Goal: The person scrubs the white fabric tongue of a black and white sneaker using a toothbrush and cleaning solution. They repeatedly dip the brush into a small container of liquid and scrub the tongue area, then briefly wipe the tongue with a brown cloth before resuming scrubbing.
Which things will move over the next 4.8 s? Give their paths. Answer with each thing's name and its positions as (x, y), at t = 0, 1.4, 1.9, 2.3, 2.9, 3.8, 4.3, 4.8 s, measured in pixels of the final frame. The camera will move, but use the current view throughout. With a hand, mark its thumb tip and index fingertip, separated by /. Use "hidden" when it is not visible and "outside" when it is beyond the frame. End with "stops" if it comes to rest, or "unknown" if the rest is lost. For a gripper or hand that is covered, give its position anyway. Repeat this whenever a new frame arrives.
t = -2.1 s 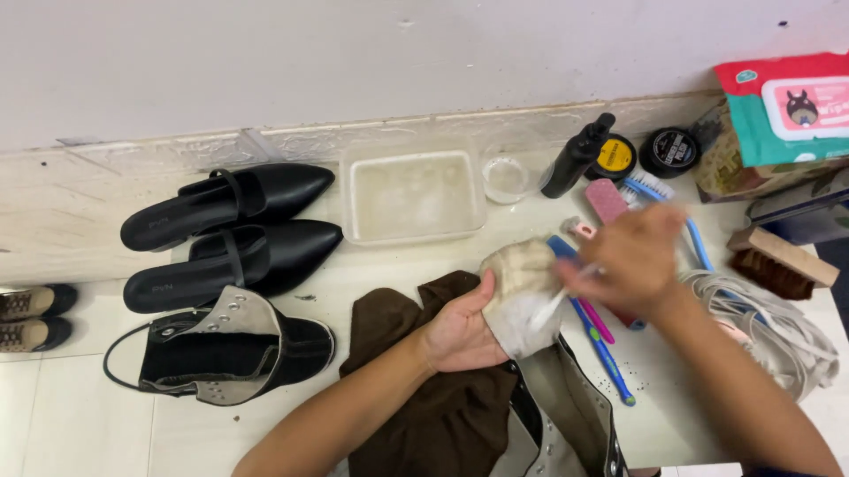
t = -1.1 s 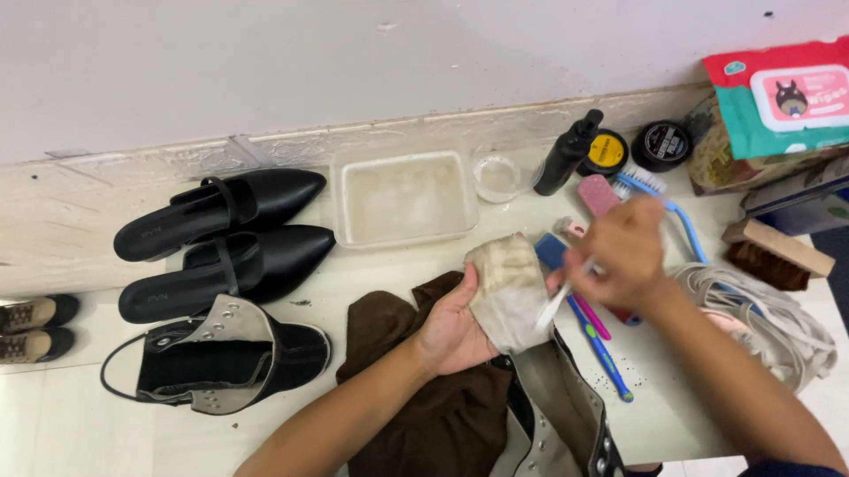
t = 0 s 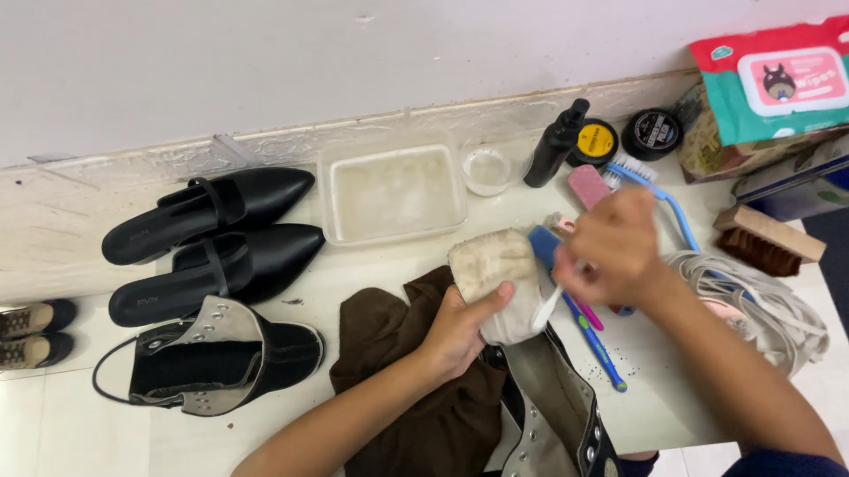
white toothbrush: (558, 290) (563, 271) (548, 282) (543, 286) (533, 307) (537, 309) (597, 203) (439, 181)
left hand: (512, 279)/(519, 272) (504, 280)/(513, 272) (513, 277)/(521, 273) (514, 282)/(521, 279) (514, 280)/(520, 277) (513, 281)/(518, 280) (509, 291)/(519, 265) (483, 260)/(518, 267)
right hand: (554, 249)/(587, 268) (560, 225)/(585, 242) (548, 242)/(570, 259) (545, 243)/(566, 262) (529, 268)/(554, 285) (535, 273)/(562, 285) (588, 180)/(613, 182) (457, 166)/(455, 173)

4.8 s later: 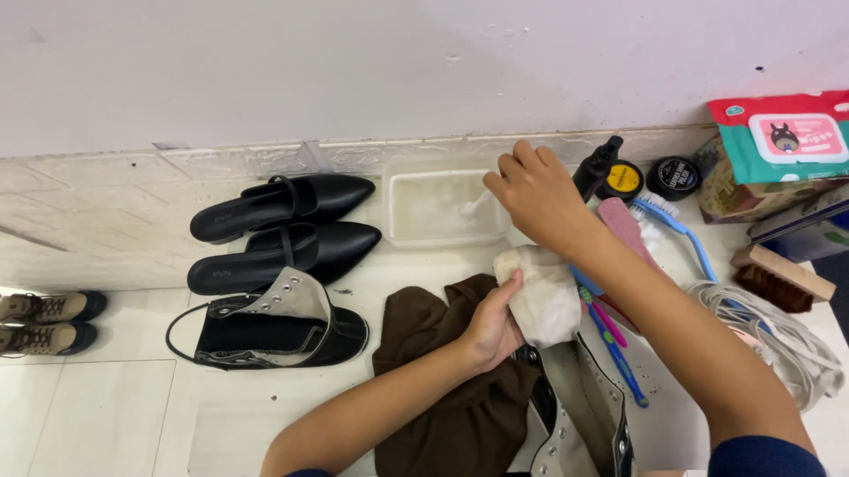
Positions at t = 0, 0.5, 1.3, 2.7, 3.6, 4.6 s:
white toothbrush: (488, 193) (527, 218) (600, 265) (579, 297) (592, 261) (535, 192)
left hand: (523, 263)/(551, 275) (521, 263)/(553, 273) (518, 272)/(569, 279) (514, 268)/(562, 272) (517, 267)/(566, 270) (518, 270)/(557, 269)
right hand: (506, 182)/(503, 188) (551, 163)/(552, 176) (632, 225)/(644, 254) (589, 261)/(611, 280) (607, 226)/(630, 254) (550, 176)/(579, 188)

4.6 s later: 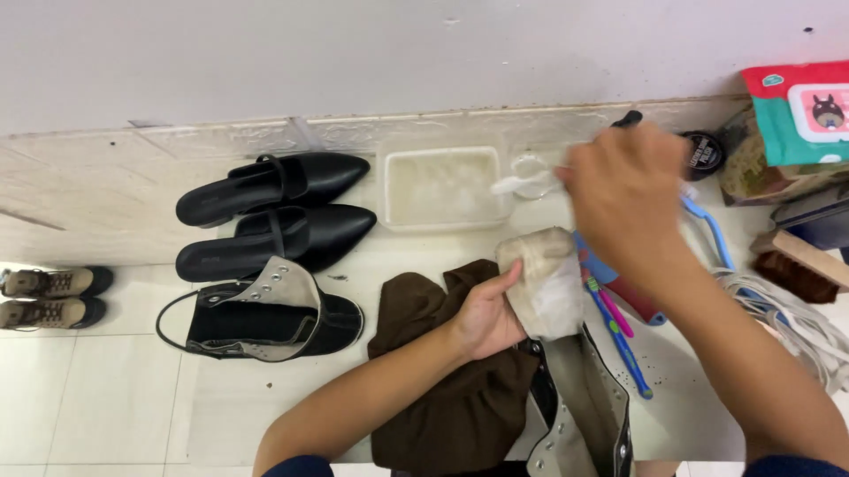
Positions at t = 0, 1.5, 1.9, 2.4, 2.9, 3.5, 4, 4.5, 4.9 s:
white toothbrush: (541, 178) (582, 309) (585, 318) (577, 338) (606, 146) (607, 179) (558, 326) (593, 295) (579, 314)
black and white sneaker with white tongue: (573, 368) (582, 395) (588, 386) (586, 392) (587, 400) (582, 399) (585, 387) stops
left hand: (520, 262)/(562, 259) (512, 323)/(529, 341) (520, 337)/(537, 359) (526, 343)/(544, 362) (517, 321)/(510, 354) (528, 329)/(519, 363) (517, 330)/(540, 351) stops
right hand: (558, 160)/(590, 173) (586, 269)/(607, 289) (589, 273)/(609, 293) (584, 292)/(617, 315) (601, 145)/(648, 153) (646, 172)/(651, 180) (567, 278)/(592, 298) (622, 239)/(633, 272) (599, 261)/(616, 289)

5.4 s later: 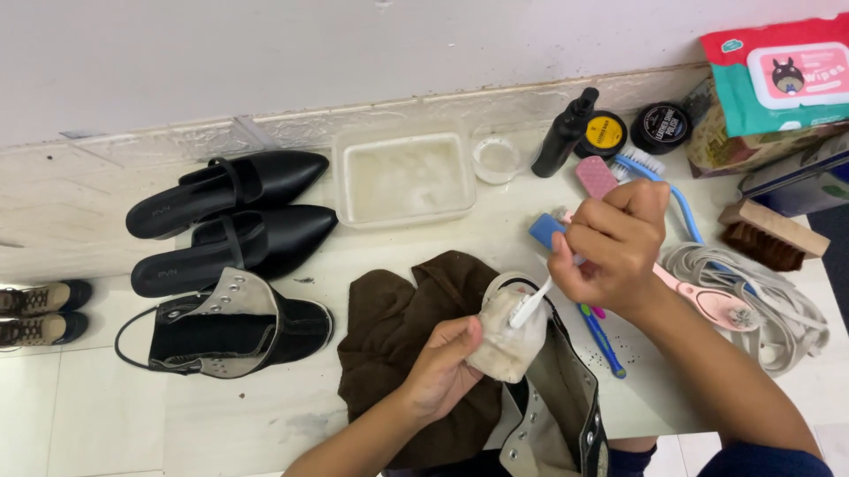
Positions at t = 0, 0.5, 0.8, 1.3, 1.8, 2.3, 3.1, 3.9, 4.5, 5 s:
white toothbrush: (544, 290) (544, 290) (543, 290) (552, 263) (490, 148) (575, 252) (530, 322) (540, 314) (532, 327) (557, 297)
left hand: (475, 324)/(508, 335) (475, 324)/(514, 328) (475, 323)/(515, 324) (474, 321)/(506, 332) (475, 319)/(511, 318) (473, 313)/(512, 307) (481, 322)/(520, 324) (480, 322)/(521, 308) (477, 319)/(515, 315) (473, 317)/(514, 309)
right hand: (561, 230)/(583, 253) (561, 232)/(588, 259) (559, 231)/(585, 258) (583, 216)/(601, 236) (521, 124)/(514, 146) (598, 198)/(616, 225) (554, 276)/(582, 301) (582, 274)/(589, 296) (556, 280)/(581, 300) (604, 252)/(608, 279)

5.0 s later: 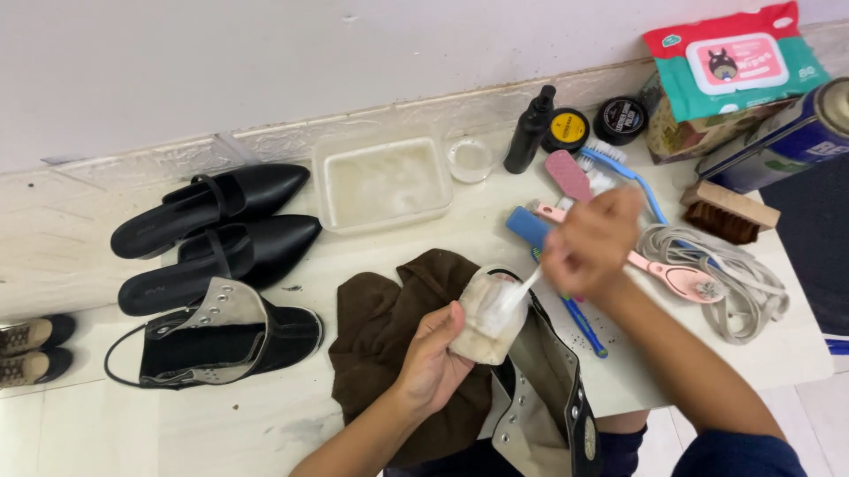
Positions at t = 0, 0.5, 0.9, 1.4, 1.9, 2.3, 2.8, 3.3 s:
right hand: (569, 233)/(575, 258) (562, 216)/(582, 242) (534, 240)/(556, 260) (547, 228)/(568, 252) (540, 228)/(555, 250) stops

